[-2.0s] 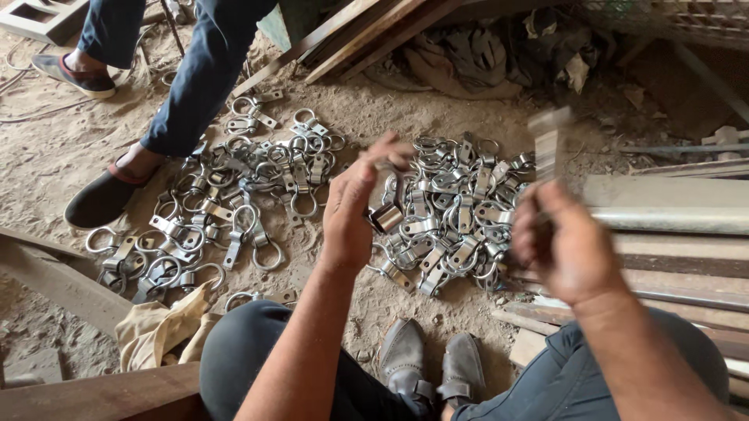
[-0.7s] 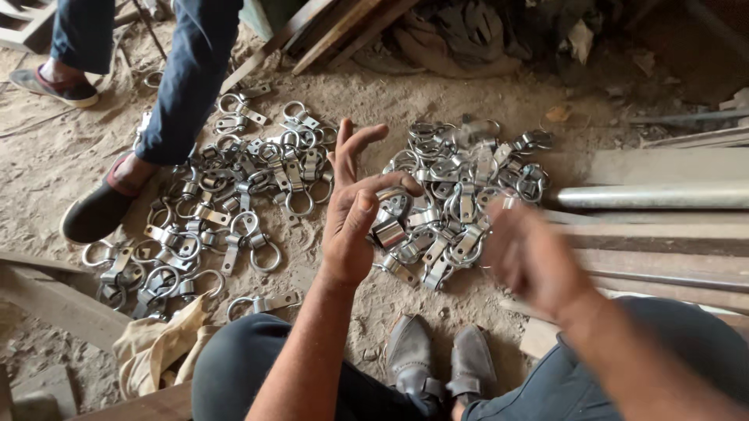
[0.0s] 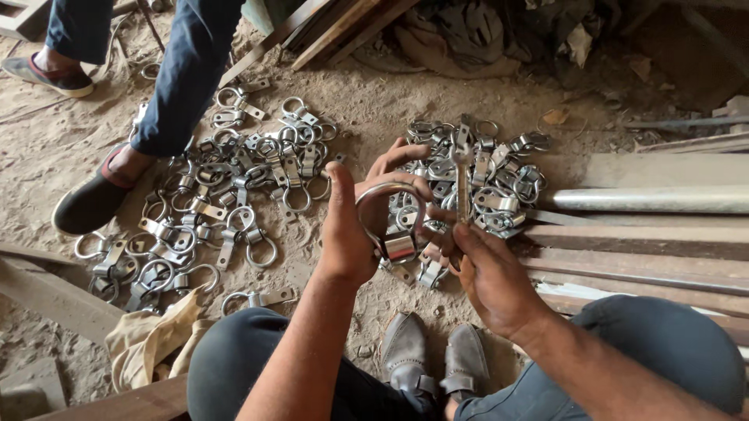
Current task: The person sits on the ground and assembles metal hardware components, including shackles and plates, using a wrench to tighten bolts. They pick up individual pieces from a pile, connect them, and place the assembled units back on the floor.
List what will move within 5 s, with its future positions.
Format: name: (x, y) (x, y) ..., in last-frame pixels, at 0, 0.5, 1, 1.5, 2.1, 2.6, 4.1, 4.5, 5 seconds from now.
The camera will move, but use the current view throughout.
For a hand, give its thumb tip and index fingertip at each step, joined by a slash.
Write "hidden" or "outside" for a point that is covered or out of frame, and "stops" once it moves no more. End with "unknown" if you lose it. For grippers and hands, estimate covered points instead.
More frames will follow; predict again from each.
open-ended steel wrench: (462, 196) (477, 200) (481, 200) (479, 201) (471, 205) (430, 225) (447, 285) (589, 248) (640, 234)
steel shackle with hinged plate: (394, 225) (392, 224) (396, 229) (394, 235) (386, 222) (393, 213) (398, 242) (399, 235) (420, 234)
left hand: (323, 165)/(427, 196) (326, 176)/(429, 203) (362, 199)/(433, 198) (354, 192)/(432, 193) (309, 178)/(412, 190) (317, 166)/(368, 138) (363, 171)/(395, 176) (359, 165)/(389, 169) (378, 162)/(407, 167)
right hand: (464, 225)/(437, 225) (476, 224)/(453, 240) (482, 220)/(461, 239) (482, 220)/(458, 239) (473, 225)/(452, 246) (441, 247)/(414, 256) (475, 250)/(480, 255) (466, 245)/(477, 250) (476, 243)/(472, 230)

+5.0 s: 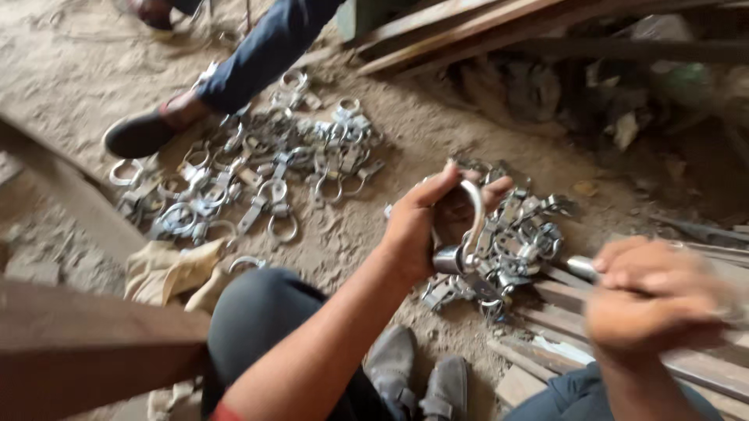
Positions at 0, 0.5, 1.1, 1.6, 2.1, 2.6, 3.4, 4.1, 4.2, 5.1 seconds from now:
open-ended steel wrench: (655, 281) (565, 235) (666, 226) (532, 282) (470, 265) (527, 228) (545, 223) (506, 222) (500, 221) (497, 230)
steel shackle with hinged plate: (460, 237) (438, 223) (425, 211) (425, 212) (416, 213) (426, 223) (467, 239) stops
left hand: (439, 165)/(464, 175) (413, 156)/(444, 159) (363, 137)/(426, 135) (358, 143)/(429, 141) (343, 154)/(415, 147) (364, 144)/(437, 154) (451, 221)/(494, 189) (425, 196)/(479, 180) (425, 193)/(480, 181) (448, 198)/(480, 184)
right hand: (502, 260)/(501, 248) (538, 242)/(521, 248) (603, 255)/(564, 265) (506, 278)/(499, 296) (472, 293)/(468, 293) (512, 257)/(491, 259) (534, 235)/(511, 250) (499, 248)/(466, 247) (496, 250)/(459, 251) (490, 251)/(473, 264)

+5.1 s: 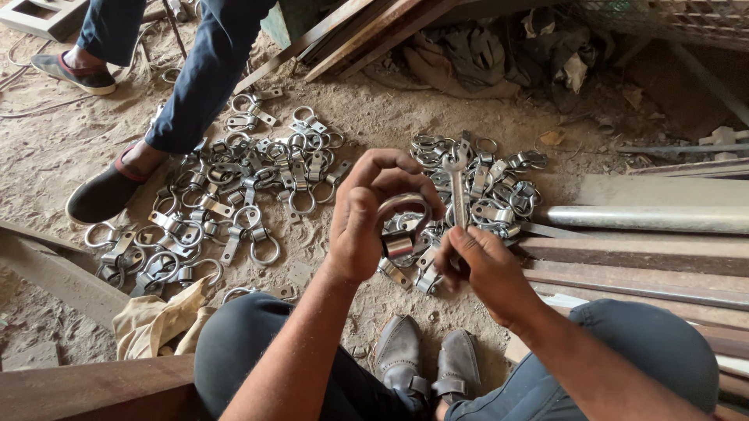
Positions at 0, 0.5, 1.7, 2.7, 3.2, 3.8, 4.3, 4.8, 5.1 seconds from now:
open-ended steel wrench: (459, 208) (428, 242) (425, 247) (458, 231) (455, 231) (449, 247) (453, 245) (457, 239) (483, 214)
steel shackle with hinged plate: (400, 229) (386, 220) (388, 220) (404, 235) (393, 227) (392, 224) (402, 228) (409, 225) (427, 206)
left hand: (366, 192)/(413, 169) (391, 178)/(380, 161) (389, 166)/(399, 159) (386, 246)/(434, 175) (349, 218)/(412, 166) (314, 168)/(390, 157) (352, 152)/(402, 159) (376, 176)/(392, 161) (363, 166)/(422, 171)
right hand: (455, 230)/(442, 246) (445, 248)/(428, 260) (436, 255)/(423, 272) (465, 227)/(453, 245) (462, 228)/(450, 247) (454, 245)/(435, 252) (462, 261)/(439, 251) (428, 254)/(435, 239) (451, 241)/(464, 236)

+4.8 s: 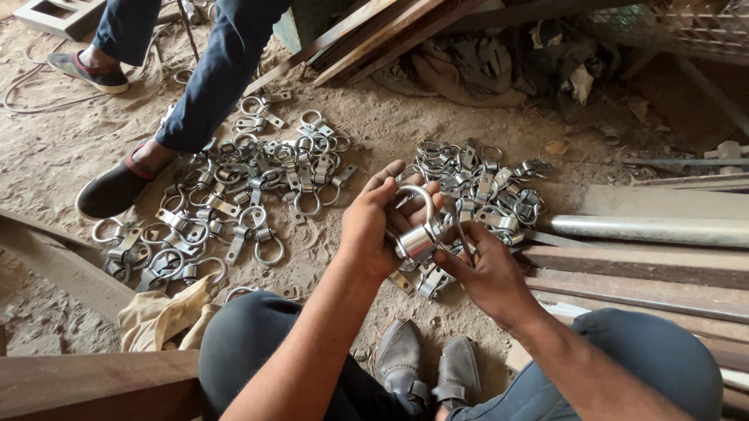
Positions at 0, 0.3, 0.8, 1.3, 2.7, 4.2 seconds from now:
open-ended steel wrench: (463, 243) (490, 219) (512, 204) (493, 203) (479, 231) (486, 213)
steel shackle with hinged plate: (415, 228) (434, 210) (442, 213) (434, 207) (421, 223) hidden
left hand: (385, 179)/(401, 164) (373, 168)/(430, 174) (443, 205)/(451, 203) (455, 228)/(449, 216) (427, 232)/(424, 218) (317, 235)/(312, 229)
right hand: (434, 257)/(442, 243) (457, 245)/(470, 240) (481, 213)/(486, 213) (509, 229)/(507, 247) (483, 232)/(488, 244) (495, 227)/(493, 233)

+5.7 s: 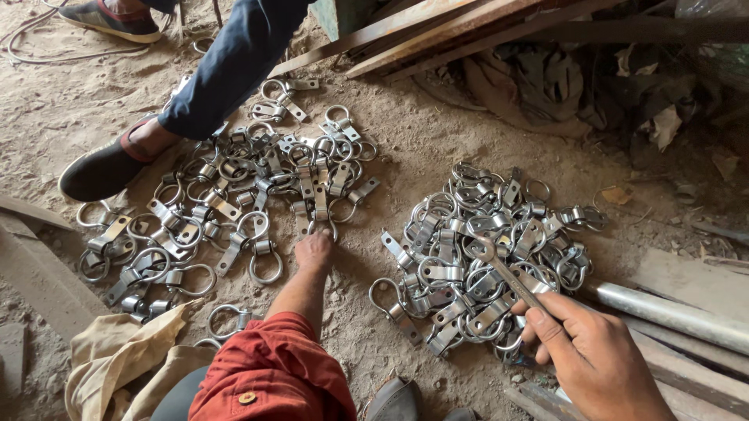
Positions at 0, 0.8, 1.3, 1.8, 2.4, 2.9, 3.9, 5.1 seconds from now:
open-ended steel wrench: (515, 284) (515, 289) (518, 289) (531, 286) outside (608, 320) (529, 349) (517, 365)
steel shackle with hinged plate: (321, 215) (318, 216) (330, 218) (341, 150) (410, 297) (432, 318) (446, 319) (451, 306)
left hand: (323, 240)/(326, 241) (333, 242)/(331, 242) (356, 236)/(341, 239) (368, 163)/(359, 151) (372, 229)/(416, 216) (375, 235)/(453, 218) (375, 241)/(460, 229) (388, 230)/(458, 261)
right hand: (535, 313)/(525, 313) (527, 311)/(521, 309) (525, 310)/(519, 308) (542, 315)/(527, 311) outside (574, 370)/(548, 353) (472, 390)/(461, 356) (492, 390)/(480, 359)

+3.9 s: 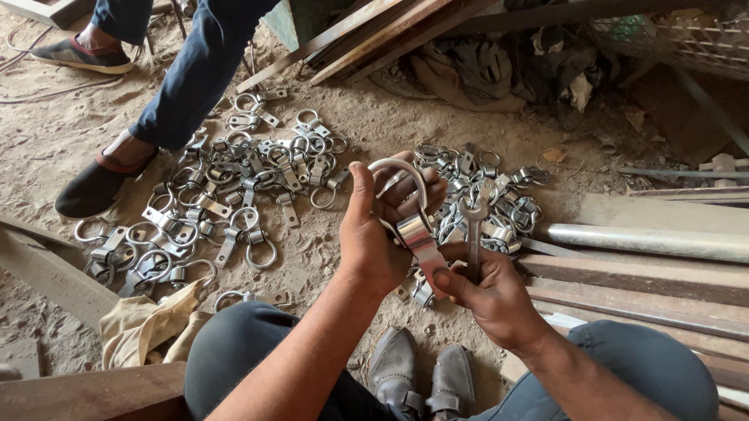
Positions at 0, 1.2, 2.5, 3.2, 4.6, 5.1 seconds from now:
open-ended steel wrench: (474, 240) (468, 254) (475, 226) (443, 250) (428, 267) (427, 272)
steel shackle with hinged plate: (411, 225) (414, 219) (420, 211) (398, 215) (398, 222) (393, 224)
left hand: (350, 168)/(409, 157) (359, 167)/(415, 187) (368, 191)/(430, 194) (339, 177)/(400, 189) (351, 177)/(393, 209) (342, 184)/(391, 218)
right hand: (439, 276)/(429, 259) (453, 274)/(443, 258) (457, 257)/(447, 259) (429, 266)/(421, 253) (433, 278)/(433, 311) (429, 285)/(435, 317)

